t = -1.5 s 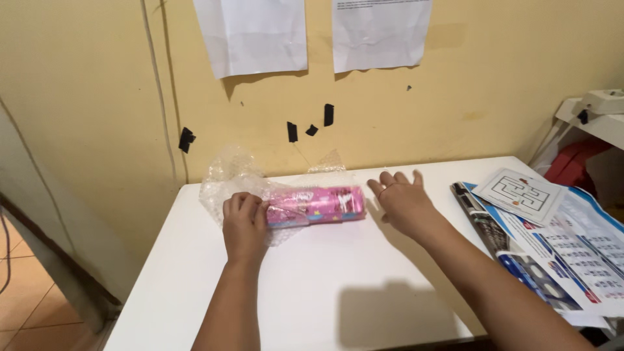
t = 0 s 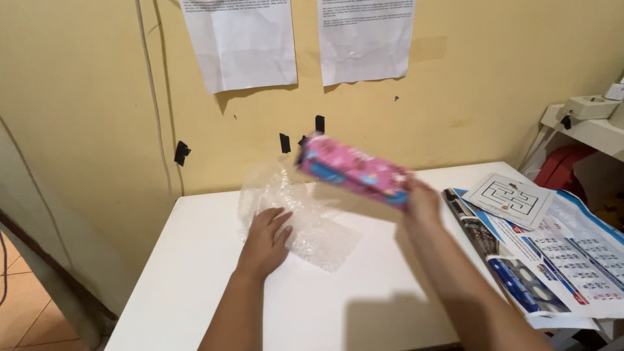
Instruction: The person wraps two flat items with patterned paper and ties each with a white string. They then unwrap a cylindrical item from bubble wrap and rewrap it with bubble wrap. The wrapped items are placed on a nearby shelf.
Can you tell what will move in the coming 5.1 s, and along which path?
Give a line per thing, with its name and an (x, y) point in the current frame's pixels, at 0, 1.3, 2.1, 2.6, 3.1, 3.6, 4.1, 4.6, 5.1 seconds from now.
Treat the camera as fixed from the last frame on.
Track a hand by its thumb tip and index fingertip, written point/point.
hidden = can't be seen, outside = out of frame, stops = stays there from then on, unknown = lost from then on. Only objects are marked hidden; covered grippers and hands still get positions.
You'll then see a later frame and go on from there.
pink teddy-bear wrapping paper: (353, 172) (364, 212) (367, 237) (371, 252) (410, 239) stops
dark patterned cylinder: hidden hidden (274, 223) (248, 225) (321, 212) (344, 209) (327, 214) (282, 213) (208, 274)
small bubble wrap sheet: (312, 234) hidden hidden hidden hidden (265, 203) (221, 204) (229, 224) (221, 242)
left hand: (286, 227)/(289, 215) (335, 246)/(325, 221) (279, 262)/(251, 219) (266, 246)/(226, 225) (319, 200)/(330, 209) (275, 220)/(231, 215) (211, 217)/(216, 217) (251, 249)/(249, 250) (219, 306)/(216, 302)
right hand: (410, 174)/(403, 178) (428, 181)/(425, 189) (461, 220)/(459, 219) (461, 226)/(469, 205) (333, 211)/(330, 195) (342, 211)/(342, 201) (324, 226)/(334, 193) (293, 238)/(292, 182) (249, 269)/(225, 249)

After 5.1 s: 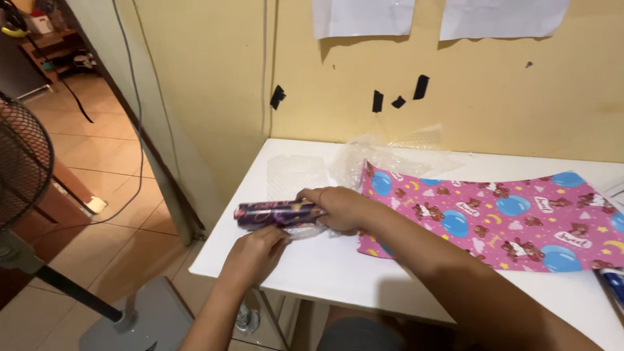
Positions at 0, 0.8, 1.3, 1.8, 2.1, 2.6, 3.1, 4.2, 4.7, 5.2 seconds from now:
dark patterned cylinder: (281, 214) (313, 192) (295, 186) (347, 188) (417, 186) (427, 198) (441, 168) (479, 226) (471, 251) (440, 239)
small bubble wrap sheet: (295, 187) (307, 178) (291, 179) (346, 178) (416, 174) (428, 191) (446, 157) (471, 221) hidden hidden
clear bubble wrap sheet: (356, 164) (356, 164) (356, 164) (357, 165) (358, 165) (331, 159) (354, 118) (474, 250) (458, 239) (442, 236)
left hand: (287, 243)/(284, 239) (286, 180)/(283, 164) (286, 178)/(289, 172) (334, 171)/(353, 167) (378, 141)/(374, 155) (299, 134)/(305, 137) (342, 67)/(338, 48) (447, 273)/(467, 270) (450, 267)/(447, 246) (439, 224)/(422, 195)
right hand: (316, 217)/(298, 195) (304, 212)/(296, 180) (293, 184)/(303, 173) (355, 175)/(379, 148) (425, 166)/(409, 173) (437, 182)/(424, 187) (458, 158)/(449, 154) (491, 247)/(477, 207) (453, 249)/(445, 221) (456, 243)/(449, 221)

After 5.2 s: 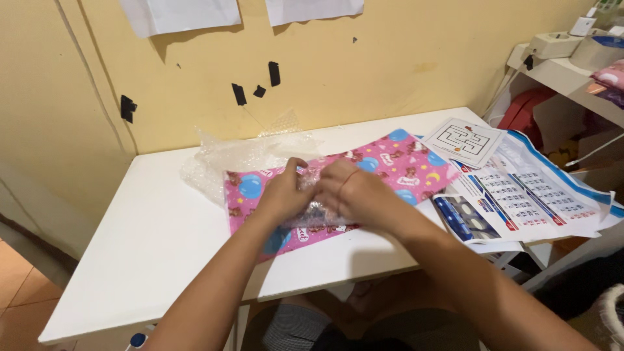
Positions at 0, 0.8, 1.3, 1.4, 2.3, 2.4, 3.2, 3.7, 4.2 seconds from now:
dark patterned cylinder: (320, 203) (291, 167) (324, 195) (320, 188) (331, 175) (331, 175) (321, 176) (346, 154) (347, 156)
clear bubble wrap sheet: (317, 200) (295, 167) (313, 173) (313, 169) (328, 158) (328, 156) (321, 163) (352, 137) (358, 138)
large bubble wrap sheet: (234, 161) (234, 161) (234, 161) (234, 161) (234, 161) (234, 161) (234, 161) (246, 159) (273, 112)
left hand: (318, 190)/(301, 168) (278, 163)/(292, 163) (260, 156)/(309, 148) (265, 148)/(308, 142) (314, 151)/(321, 154) (296, 146)/(324, 151) (291, 136)/(308, 154) (302, 158)/(292, 149) (297, 97)/(300, 95)
right hand: (328, 202)/(319, 184) (307, 192)/(314, 159) (327, 176)/(312, 165) (328, 173)/(312, 163) (340, 155)/(328, 153) (341, 156)/(334, 145) (324, 161)/(315, 157) (357, 138)/(344, 140) (361, 144)/(349, 142)

